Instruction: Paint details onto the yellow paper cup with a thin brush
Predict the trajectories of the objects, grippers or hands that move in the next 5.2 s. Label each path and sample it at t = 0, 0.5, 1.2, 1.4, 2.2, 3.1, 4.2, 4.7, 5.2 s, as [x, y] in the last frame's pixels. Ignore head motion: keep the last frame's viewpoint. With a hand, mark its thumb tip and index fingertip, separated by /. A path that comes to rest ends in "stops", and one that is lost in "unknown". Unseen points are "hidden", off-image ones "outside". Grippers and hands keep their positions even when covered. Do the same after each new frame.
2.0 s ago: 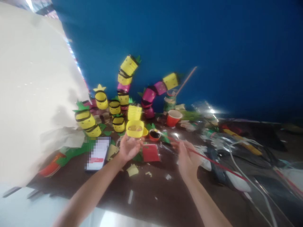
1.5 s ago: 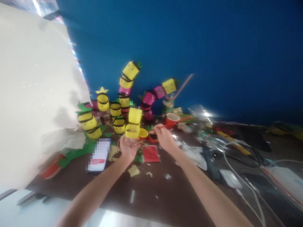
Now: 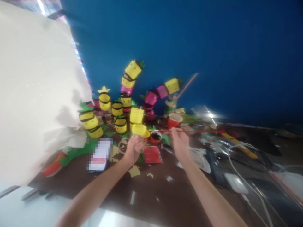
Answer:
yellow half-painted cup: [138, 132] [144, 134] [146, 134] [146, 135] [146, 135] stops
thin red paintbrush: [187, 131] [192, 150] [194, 152] [194, 153] [194, 153] [195, 153] [190, 151] [193, 152] [193, 152]
left hand: [137, 135]/[138, 135] [140, 135]/[143, 138] [141, 136]/[145, 138] [141, 138]/[145, 138] [141, 137]/[145, 137] [138, 135]/[146, 137] [137, 134]/[148, 137] [136, 134]/[147, 137] [139, 136]/[144, 137]
right hand: [171, 127]/[170, 131] [178, 143]/[177, 142] [178, 144]/[177, 143] [177, 143]/[176, 142] [179, 144]/[177, 143] [177, 144]/[176, 143] [178, 144]/[175, 144] [178, 142]/[173, 143] [177, 142]/[172, 143]

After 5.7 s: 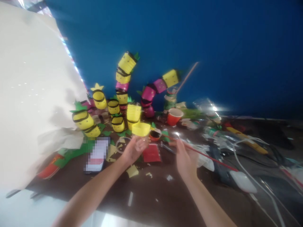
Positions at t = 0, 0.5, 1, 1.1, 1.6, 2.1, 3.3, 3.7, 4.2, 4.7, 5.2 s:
thin red paintbrush: [194, 150] [192, 149] [189, 149] [191, 150] [191, 149] [189, 151] [192, 154] [197, 155] [199, 157] [188, 149] [185, 148]
left hand: [136, 135]/[142, 135] [133, 132]/[144, 134] [133, 132]/[144, 134] [132, 131]/[144, 134] [132, 132]/[144, 134] [130, 132]/[143, 137] [134, 132]/[144, 137] [133, 132]/[144, 136] stops
right hand: [178, 140]/[174, 141] [179, 139]/[176, 140] [172, 140]/[168, 143] [173, 139]/[169, 142] [174, 140]/[169, 144] [173, 143]/[172, 142] [171, 145]/[169, 144] [176, 145]/[173, 144] [176, 143]/[174, 142] [174, 141]/[171, 141] [177, 142]/[173, 143]

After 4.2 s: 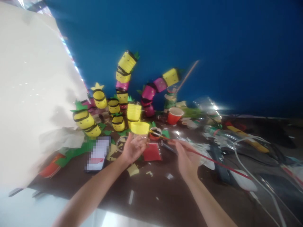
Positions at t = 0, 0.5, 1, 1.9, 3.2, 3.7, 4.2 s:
thin red paintbrush: [200, 155] [189, 148] stops
left hand: [130, 131]/[144, 135] [130, 132]/[146, 136] [132, 132]/[144, 135] [134, 133]/[144, 138] [137, 135]/[149, 138] stops

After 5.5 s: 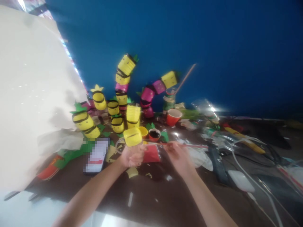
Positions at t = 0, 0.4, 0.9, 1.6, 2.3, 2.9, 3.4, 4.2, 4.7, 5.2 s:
yellow half-painted cup: [133, 139] [134, 145] [133, 146] [131, 143] [133, 134] [139, 131] [141, 133] [139, 132] stops
thin red paintbrush: [182, 145] [175, 147] [174, 147] [186, 144] [191, 156] [187, 160] [184, 159] [187, 156] [190, 157] [191, 158]
left hand: [141, 143]/[144, 150] [143, 153]/[145, 159] [142, 154]/[143, 160] [140, 143]/[144, 151] [127, 138]/[140, 133] [135, 138]/[142, 136] [136, 140]/[143, 136] [134, 136]/[141, 136] [139, 140]/[141, 136] [139, 140]/[139, 135]
right hand: [173, 143]/[170, 143] [167, 143]/[163, 146] [169, 143]/[165, 145] [178, 139]/[174, 139] [174, 141]/[170, 139] [173, 148]/[170, 144] [165, 149]/[162, 146] [174, 145]/[171, 143] [171, 143]/[167, 147] [173, 143]/[168, 146]

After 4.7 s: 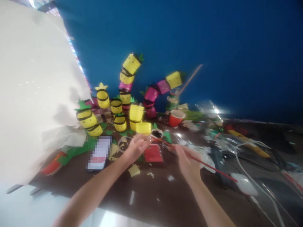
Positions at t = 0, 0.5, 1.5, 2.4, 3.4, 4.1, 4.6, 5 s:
thin red paintbrush: [194, 158] [195, 159] [197, 158] [198, 160] [195, 164] [197, 159] [196, 159] [195, 158]
left hand: [143, 140]/[144, 135] [142, 139]/[143, 135] [140, 138]/[141, 134] [141, 138]/[140, 133] [142, 138]/[140, 134] [140, 135]/[140, 133] [137, 133]/[142, 135] [135, 133]/[143, 134]

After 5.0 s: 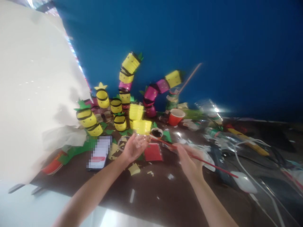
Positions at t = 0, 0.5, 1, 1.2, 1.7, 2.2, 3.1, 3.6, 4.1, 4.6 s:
yellow half-painted cup: [142, 129] [133, 126] [132, 127] [133, 127] [133, 128] [133, 128] [142, 129] stops
thin red paintbrush: [194, 156] [202, 159] [183, 138] [166, 126] [160, 112] [169, 119] [184, 145] [187, 145] [189, 146] [189, 146]
left hand: [135, 132]/[143, 134] [126, 128]/[136, 130] [126, 129]/[133, 132] [126, 130]/[133, 132] [127, 130]/[134, 131] [127, 130]/[134, 131] [132, 131]/[139, 134] stops
right hand: [176, 144]/[172, 146] [178, 141]/[175, 141] [162, 131]/[160, 134] [154, 127]/[153, 132] [151, 121]/[150, 128] [160, 121]/[157, 126] [174, 139]/[173, 140] [176, 139]/[175, 140] stops

